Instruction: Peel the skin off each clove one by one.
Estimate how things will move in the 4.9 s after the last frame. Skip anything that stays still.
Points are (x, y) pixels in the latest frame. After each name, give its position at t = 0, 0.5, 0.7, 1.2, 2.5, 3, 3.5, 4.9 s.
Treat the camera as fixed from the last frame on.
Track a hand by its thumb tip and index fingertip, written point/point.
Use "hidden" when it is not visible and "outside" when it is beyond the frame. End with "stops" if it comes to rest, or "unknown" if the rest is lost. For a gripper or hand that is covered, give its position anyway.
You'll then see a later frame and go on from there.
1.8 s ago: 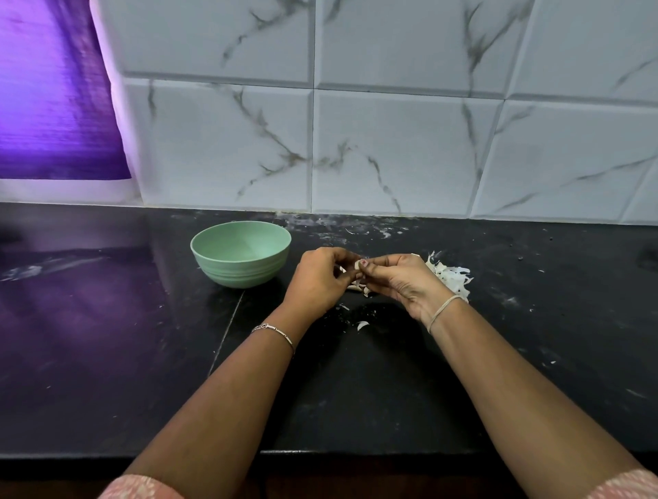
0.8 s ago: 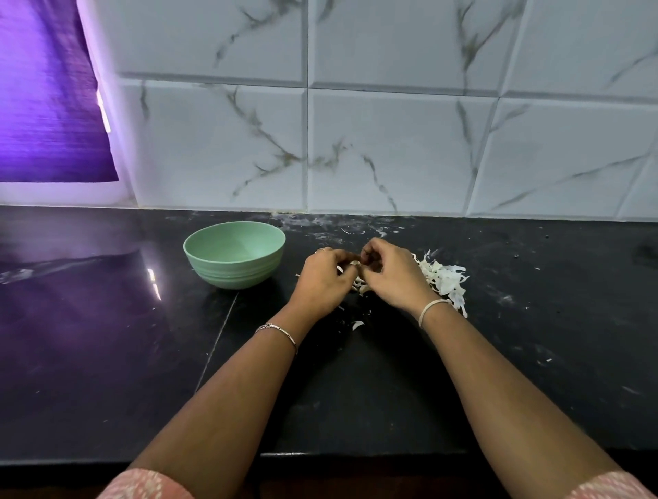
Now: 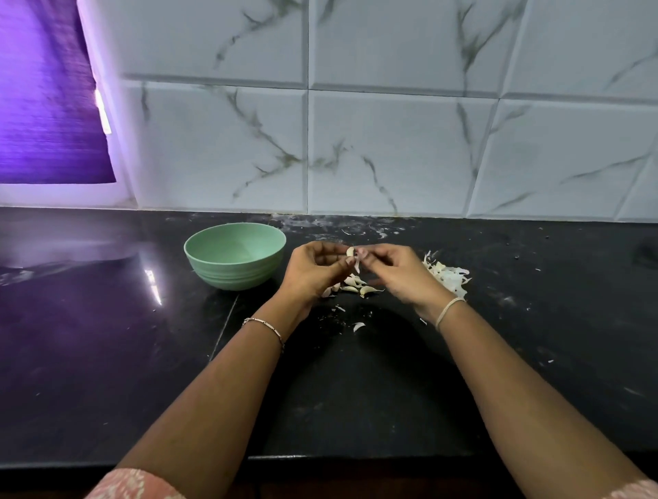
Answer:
small garlic clove: (352, 253) hidden hidden hidden (367, 266) (363, 259) (371, 255) (367, 253)
left hand: (356, 263)/(350, 254) (363, 273)/(357, 249) (369, 297)/(374, 288) (347, 275)/(345, 261) (372, 275)/(364, 253) (363, 262)/(362, 258) (367, 258)/(372, 252) (366, 254)/(366, 251)
right hand: (358, 253)/(351, 252) (372, 244)/(366, 244) (384, 260)/(377, 255) (385, 290)/(391, 293) (366, 253)/(366, 272) (366, 265)/(363, 266) (380, 263)/(370, 266) (369, 251)/(368, 252)

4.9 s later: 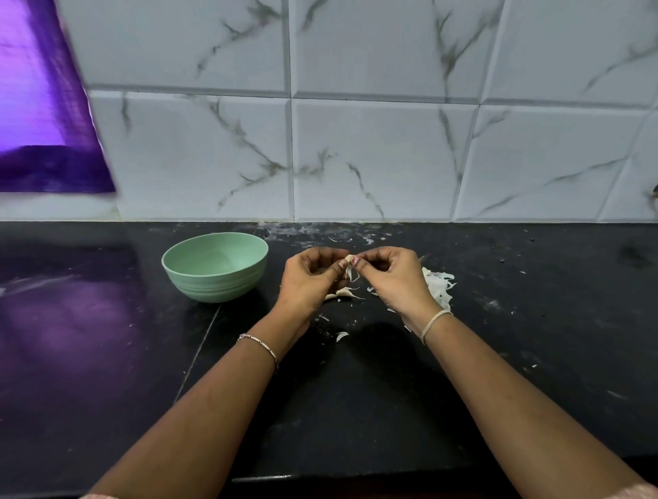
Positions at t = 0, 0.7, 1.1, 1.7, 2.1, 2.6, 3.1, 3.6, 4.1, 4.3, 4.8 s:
small garlic clove: (350, 260) (348, 267) (349, 261) (353, 267) (354, 273) (352, 273) (353, 277) (351, 268) stops
left hand: (348, 262)/(349, 258) (348, 268)/(349, 263) (348, 266)/(351, 262) (352, 272)/(364, 266) (351, 274)/(347, 271) (348, 271)/(358, 266) (350, 273)/(360, 266) (349, 266)/(350, 255) stops
right hand: (352, 258)/(351, 260) (354, 269)/(355, 266) (354, 268)/(356, 263) (411, 265)/(411, 266) (385, 255)/(378, 261) (354, 277)/(356, 280) (354, 282)/(360, 286) (354, 268)/(355, 275) (356, 271)/(355, 271) stops

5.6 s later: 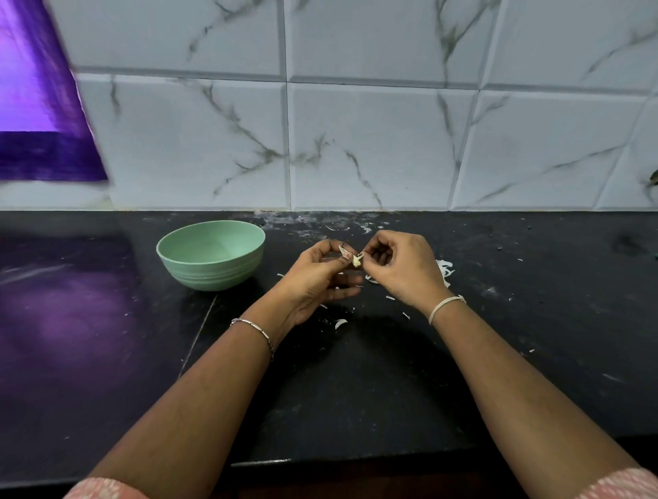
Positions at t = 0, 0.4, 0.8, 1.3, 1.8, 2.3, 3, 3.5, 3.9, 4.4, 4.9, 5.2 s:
small garlic clove: (356, 261) (345, 254) (349, 262) (351, 260) (352, 256) (352, 250) (359, 249) (363, 246) (362, 246) (348, 250) stops
left hand: (354, 257)/(355, 254) (351, 258)/(358, 249) (353, 276)/(348, 258) (351, 268)/(351, 252) (350, 253)/(348, 256) (348, 255)/(348, 248) (347, 249)/(353, 238) (344, 249)/(354, 231) (351, 246)/(355, 235) (345, 252)/(347, 244) (353, 254)/(352, 251) (346, 254)/(345, 249)
right hand: (364, 257)/(366, 259) (409, 239)/(402, 237) (415, 257)/(411, 255) (359, 263)/(354, 265) (363, 255)/(357, 254) (359, 249)/(354, 249) (354, 251)/(353, 250) (360, 248)/(355, 247) (360, 250)/(354, 248) (358, 238)/(353, 237) (353, 251)/(354, 250) (359, 248)/(356, 247)

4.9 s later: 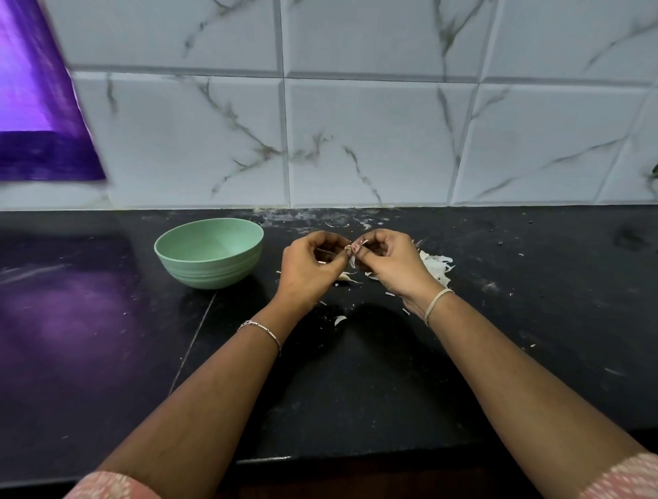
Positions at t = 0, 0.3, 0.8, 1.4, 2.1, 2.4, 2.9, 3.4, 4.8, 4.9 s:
right hand: (352, 247)/(353, 247) (358, 245)/(355, 243) (412, 236)/(407, 235) (425, 250)/(395, 240) (363, 251)/(358, 245) (368, 247)/(360, 243) (358, 246)/(355, 245) (364, 249)/(351, 247) (370, 242)/(366, 240) (376, 239)/(372, 237)

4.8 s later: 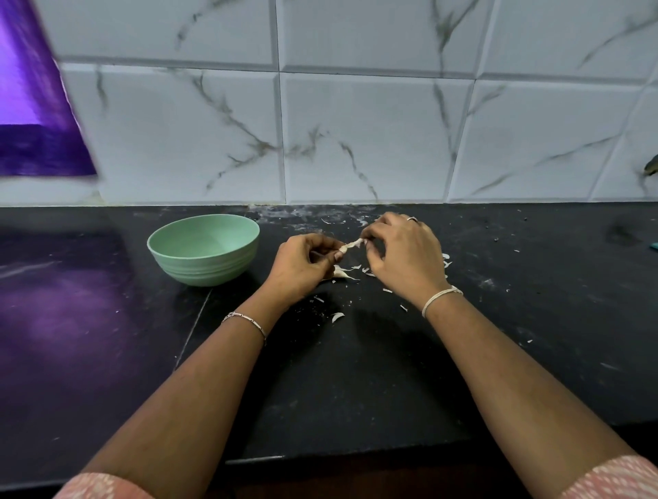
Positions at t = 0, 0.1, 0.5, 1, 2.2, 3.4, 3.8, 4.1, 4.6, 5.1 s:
left hand: (339, 254)/(344, 248) (338, 254)/(345, 247) (349, 254)/(349, 243) (354, 263)/(346, 252) (247, 214)/(240, 203) (327, 278)/(323, 265) (325, 275)/(320, 263) (320, 264)/(319, 261) stops
right hand: (367, 238)/(364, 236) (373, 235)/(369, 233) (367, 244)/(362, 243) (360, 235)/(355, 233) (332, 280)/(331, 271) (340, 271)/(341, 268) (340, 287)/(348, 289) (344, 289)/(351, 290) (346, 291)/(347, 290) (342, 272)/(350, 276)

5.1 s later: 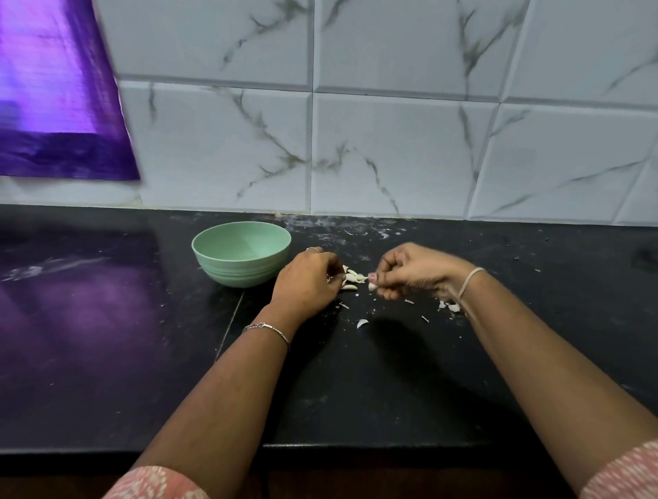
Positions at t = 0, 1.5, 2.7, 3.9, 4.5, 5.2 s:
garlic clove with a thin tail: (372, 285) (374, 248) (392, 246) stops
left hand: (342, 271)/(341, 270) (365, 261)/(371, 248) (390, 247)/(390, 251) (396, 242)/(398, 235) (393, 245)/(395, 237) (399, 243)/(394, 243)
right hand: (368, 282)/(375, 286) (377, 247)/(373, 251) (395, 243)/(391, 246) (434, 267)/(444, 263) (438, 251)/(421, 248) (403, 244)/(402, 241)

